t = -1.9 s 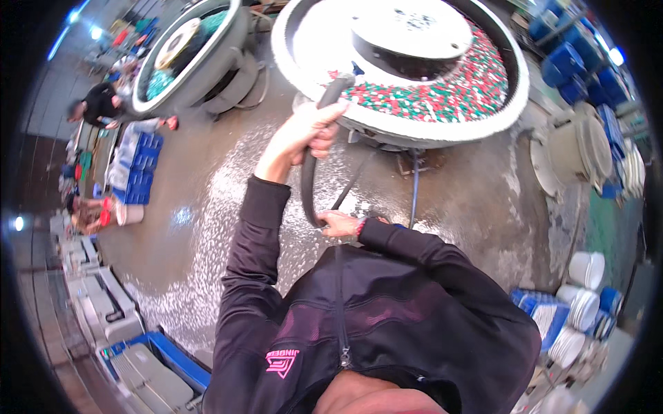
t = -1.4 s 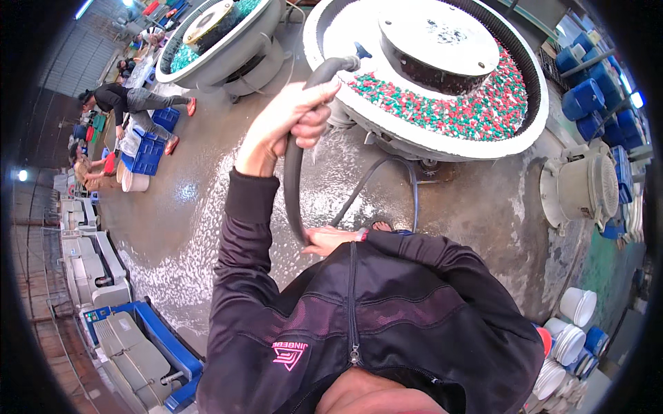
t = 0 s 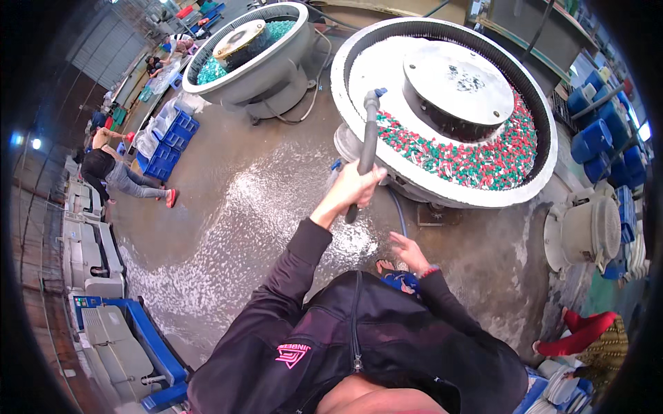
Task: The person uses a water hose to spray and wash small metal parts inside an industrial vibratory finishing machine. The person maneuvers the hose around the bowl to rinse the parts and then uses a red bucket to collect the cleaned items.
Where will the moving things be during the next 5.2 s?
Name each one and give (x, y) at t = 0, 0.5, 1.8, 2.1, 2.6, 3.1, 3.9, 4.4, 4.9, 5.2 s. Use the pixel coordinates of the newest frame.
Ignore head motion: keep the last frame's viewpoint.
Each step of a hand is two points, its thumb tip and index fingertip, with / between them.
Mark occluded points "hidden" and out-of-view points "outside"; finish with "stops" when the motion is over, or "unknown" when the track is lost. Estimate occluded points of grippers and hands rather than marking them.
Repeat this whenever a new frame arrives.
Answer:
black water hose with blue valve: (369, 147) (365, 160) (389, 232) (398, 223) (399, 212) (394, 214) (393, 218) (387, 229) (370, 259) (376, 258)
left hand: (385, 171)/(374, 175) (368, 182)/(369, 203) (388, 270)/(383, 277) (408, 260)/(399, 267) (410, 257)/(401, 263) (404, 257)/(395, 263) (398, 257)/(388, 272) (397, 279)/(390, 280) (376, 309)/(366, 311) (381, 302)/(371, 305)
right hand: (394, 250)/(392, 233) (440, 250)/(439, 241) (388, 152)/(382, 154) (403, 148)/(391, 145) (400, 135)/(396, 133) (395, 146)/(391, 147) (397, 150)/(392, 151) (389, 156)/(383, 157) (370, 161)/(366, 161) (384, 175)/(381, 176)

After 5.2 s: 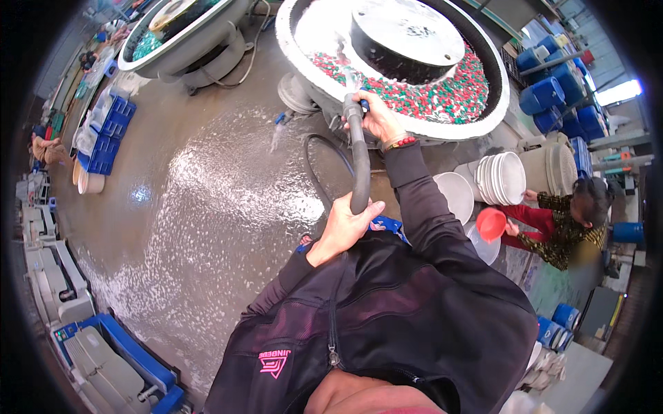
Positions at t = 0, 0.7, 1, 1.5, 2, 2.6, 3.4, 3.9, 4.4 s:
black water hose with blue valve: (362, 169) (357, 135) (359, 130) (363, 124) (363, 120) (374, 115) (372, 111) (380, 117) (377, 116)
left hand: (380, 204)/(370, 212) (381, 174)/(371, 183) (381, 162)/(371, 170) (385, 156)/(376, 165) (387, 148)/(381, 157) (393, 142)/(385, 150) (391, 136)/(384, 143) stops
right hand: (355, 95)/(351, 98) (345, 67)/(340, 70) (346, 68)/(341, 70) (350, 60)/(345, 61) (344, 60)/(338, 61) (363, 63)/(357, 66) (361, 61)/(356, 63) (376, 72)/(372, 74) (372, 74)/(368, 76)

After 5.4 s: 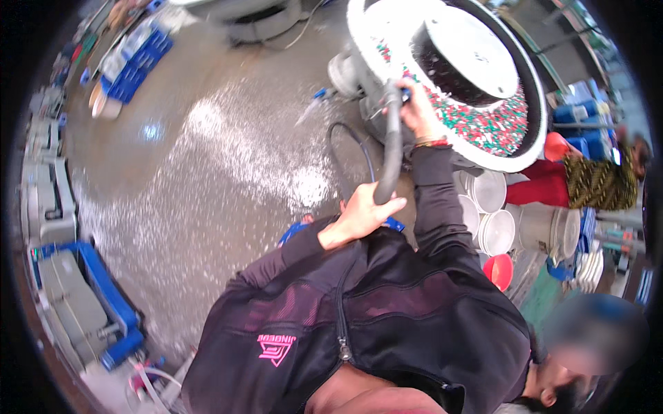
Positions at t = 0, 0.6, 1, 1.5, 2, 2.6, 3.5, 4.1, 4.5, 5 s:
black water hose with blue valve: (393, 157) (354, 167) (346, 140) (363, 101) (379, 98) (327, 75) (202, 185) (223, 153) (239, 152) (239, 163)
left hand: (402, 201)/(391, 205) (354, 212)/(344, 221) (334, 171)/(333, 197) (361, 116)/(357, 146) (389, 116)/(372, 136) (286, 89)/(298, 128) (202, 188)/(223, 209) (233, 149)/(246, 174) (246, 141)/(259, 169) (268, 156)/(259, 173)
right hand: (402, 81)/(396, 82) (383, 88)/(382, 88) (380, 68)/(380, 70) (389, 44)/(393, 42) (409, 51)/(418, 46) (372, 45)/(377, 33) (203, 148)/(204, 146) (223, 119)/(225, 107) (238, 122)/(239, 113) (220, 120)/(226, 118)

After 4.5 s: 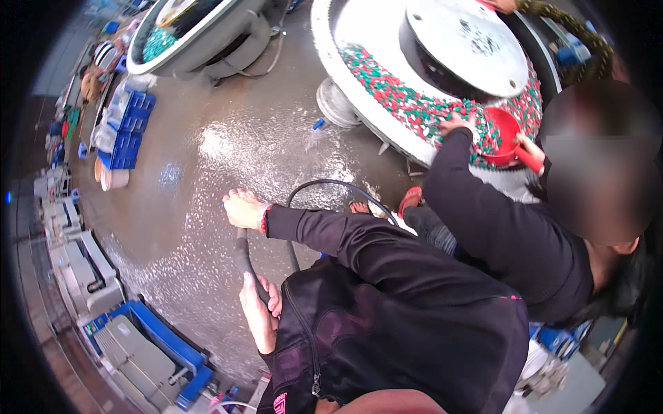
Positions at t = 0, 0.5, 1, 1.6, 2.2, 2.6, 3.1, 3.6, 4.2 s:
black water hose with blue valve: (243, 259) (247, 268) (221, 256) (224, 264) (295, 224) (324, 207) (315, 192) (286, 186) (296, 182)
left hand: (243, 273)/(265, 288) (268, 274)/(266, 289) (236, 288)/(233, 294) (236, 308)/(231, 306) (285, 296)/(289, 279) (315, 275)/(315, 261) (318, 251)/(301, 249) (279, 226)/(276, 243) (294, 224)/(285, 237)
right hand: (232, 214)/(230, 202) (216, 220)/(220, 212) (202, 180)/(204, 173) (219, 166)/(217, 158) (355, 97)/(328, 88) (385, 79)/(372, 101) (367, 70)/(354, 88) (329, 72)/(319, 89) (346, 78)/(334, 91)

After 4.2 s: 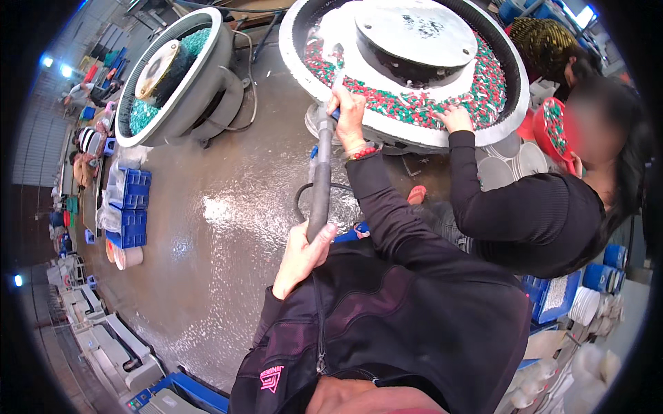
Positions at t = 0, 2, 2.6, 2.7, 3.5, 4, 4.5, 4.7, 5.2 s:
black water hose with blue valve: (321, 188) (330, 189) (329, 185) (326, 187) (284, 172) (276, 223) (308, 340) (358, 360) (503, 384)
right hand: (336, 88)/(330, 102) (332, 82)/(329, 100) (335, 89)/(330, 100) (330, 90)/(325, 103) (308, 115)/(300, 101) (271, 130)/(272, 132) (307, 292)/(307, 288) (366, 312)/(367, 309) (538, 341)/(541, 335)

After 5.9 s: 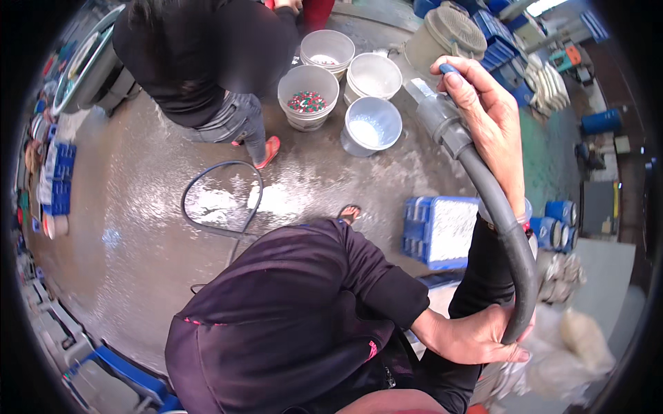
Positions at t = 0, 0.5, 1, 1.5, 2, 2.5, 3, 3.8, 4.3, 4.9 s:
black water hose with blue valve: (508, 223) (505, 69) (481, 31) (459, 18) (431, 39) (414, 34) (404, 30) (408, 25) (409, 26) (412, 32)
left hand: (527, 357)/(518, 337) (550, 83)/(542, 89) (519, 29)/(514, 34) (488, 22)/(484, 24) (449, 41)/(438, 43) (441, 35)/(436, 35) (429, 26)/(424, 26) (432, 21)/(427, 21) (430, 19)/(424, 22) (430, 21)/(420, 25)
right hand: (452, 76)/(439, 75) (433, 37)/(421, 48) (444, 20)/(441, 30) (399, 3)/(402, 9) (384, 29)/(385, 37) (378, 30)/(377, 31) (370, 28)/(370, 29) (375, 24)/(374, 26) (376, 23)/(373, 26) (383, 27)/(381, 31)

